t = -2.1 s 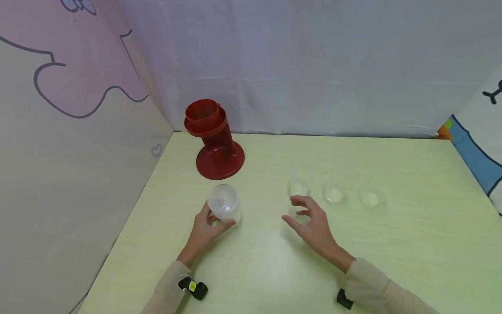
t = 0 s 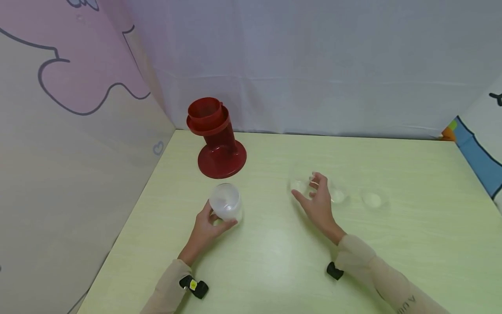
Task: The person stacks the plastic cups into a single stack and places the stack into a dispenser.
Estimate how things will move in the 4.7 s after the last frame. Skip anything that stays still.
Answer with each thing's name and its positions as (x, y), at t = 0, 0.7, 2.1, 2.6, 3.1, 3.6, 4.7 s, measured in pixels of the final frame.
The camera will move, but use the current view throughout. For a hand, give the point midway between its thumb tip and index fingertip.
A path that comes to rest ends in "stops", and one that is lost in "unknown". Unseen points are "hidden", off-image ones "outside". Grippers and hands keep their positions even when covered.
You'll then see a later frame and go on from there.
clear plastic cup: (301, 181) (301, 179) (299, 182) (298, 182) (298, 183) (297, 184) (292, 187)
right hand: (302, 182) (300, 176) (299, 184) (296, 185) (298, 185) (297, 186) (291, 188)

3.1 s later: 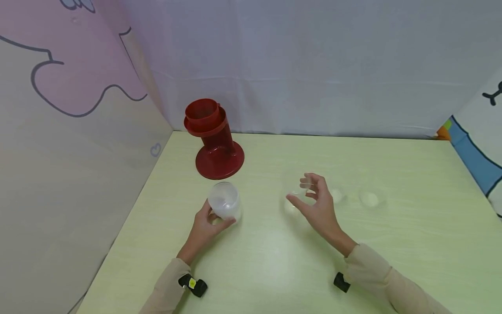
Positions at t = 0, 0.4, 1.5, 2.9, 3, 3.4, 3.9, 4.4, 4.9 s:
clear plastic cup: (296, 183) (295, 184) (289, 187) (280, 185) (279, 184) (276, 182) (271, 181) (263, 180) (255, 177)
right hand: (295, 186) (294, 187) (289, 188) (279, 187) (278, 186) (275, 182) (270, 179) (263, 178) (255, 176)

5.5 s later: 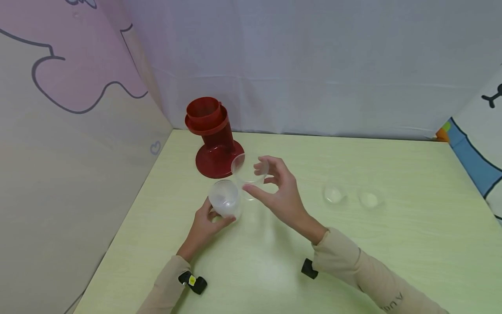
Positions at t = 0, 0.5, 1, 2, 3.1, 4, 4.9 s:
clear plastic cup: (250, 174) (245, 173) (239, 173) (227, 175) (223, 180) (224, 186) (225, 192)
right hand: (252, 172) (246, 172) (241, 172) (229, 175) (225, 177) (225, 183) (227, 188)

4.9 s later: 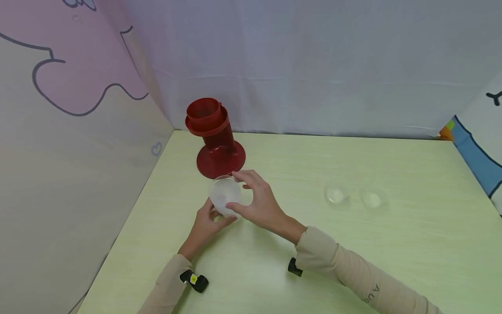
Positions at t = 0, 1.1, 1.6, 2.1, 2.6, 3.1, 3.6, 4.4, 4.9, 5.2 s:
right hand: (227, 189) (236, 193) (252, 196) (266, 202) (278, 205) (288, 209) (294, 214) (311, 215) (325, 213) (334, 209)

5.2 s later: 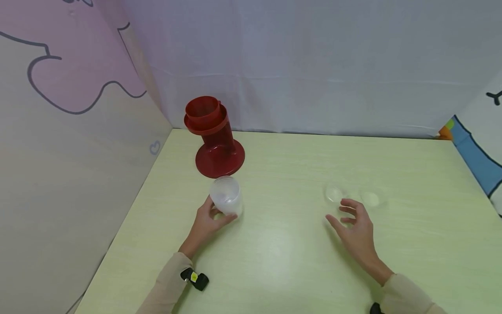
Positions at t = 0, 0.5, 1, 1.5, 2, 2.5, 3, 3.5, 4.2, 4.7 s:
clear plastic cup: (336, 186) (336, 186) (337, 186) (337, 184) (335, 186) (332, 187) (331, 187) (326, 187) (316, 189) (310, 191)
right hand: (333, 209) (342, 201) (339, 193) (338, 184) (333, 189) (328, 189) (327, 188) (323, 188) (315, 190) (309, 192)

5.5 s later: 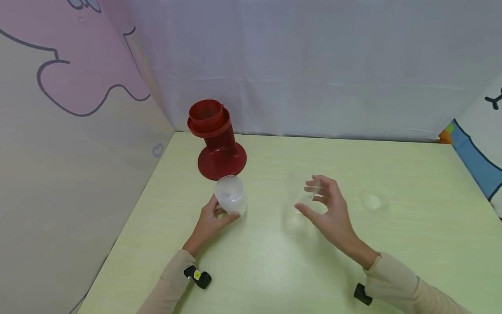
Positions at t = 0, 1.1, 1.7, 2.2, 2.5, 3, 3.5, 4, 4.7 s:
clear plastic cup: (304, 190) (287, 187) (279, 185) (269, 184) (265, 183) (258, 180) (252, 176) (249, 172) (240, 169)
right hand: (304, 192) (288, 189) (281, 188) (272, 187) (268, 185) (261, 183) (256, 179) (254, 175) (245, 168)

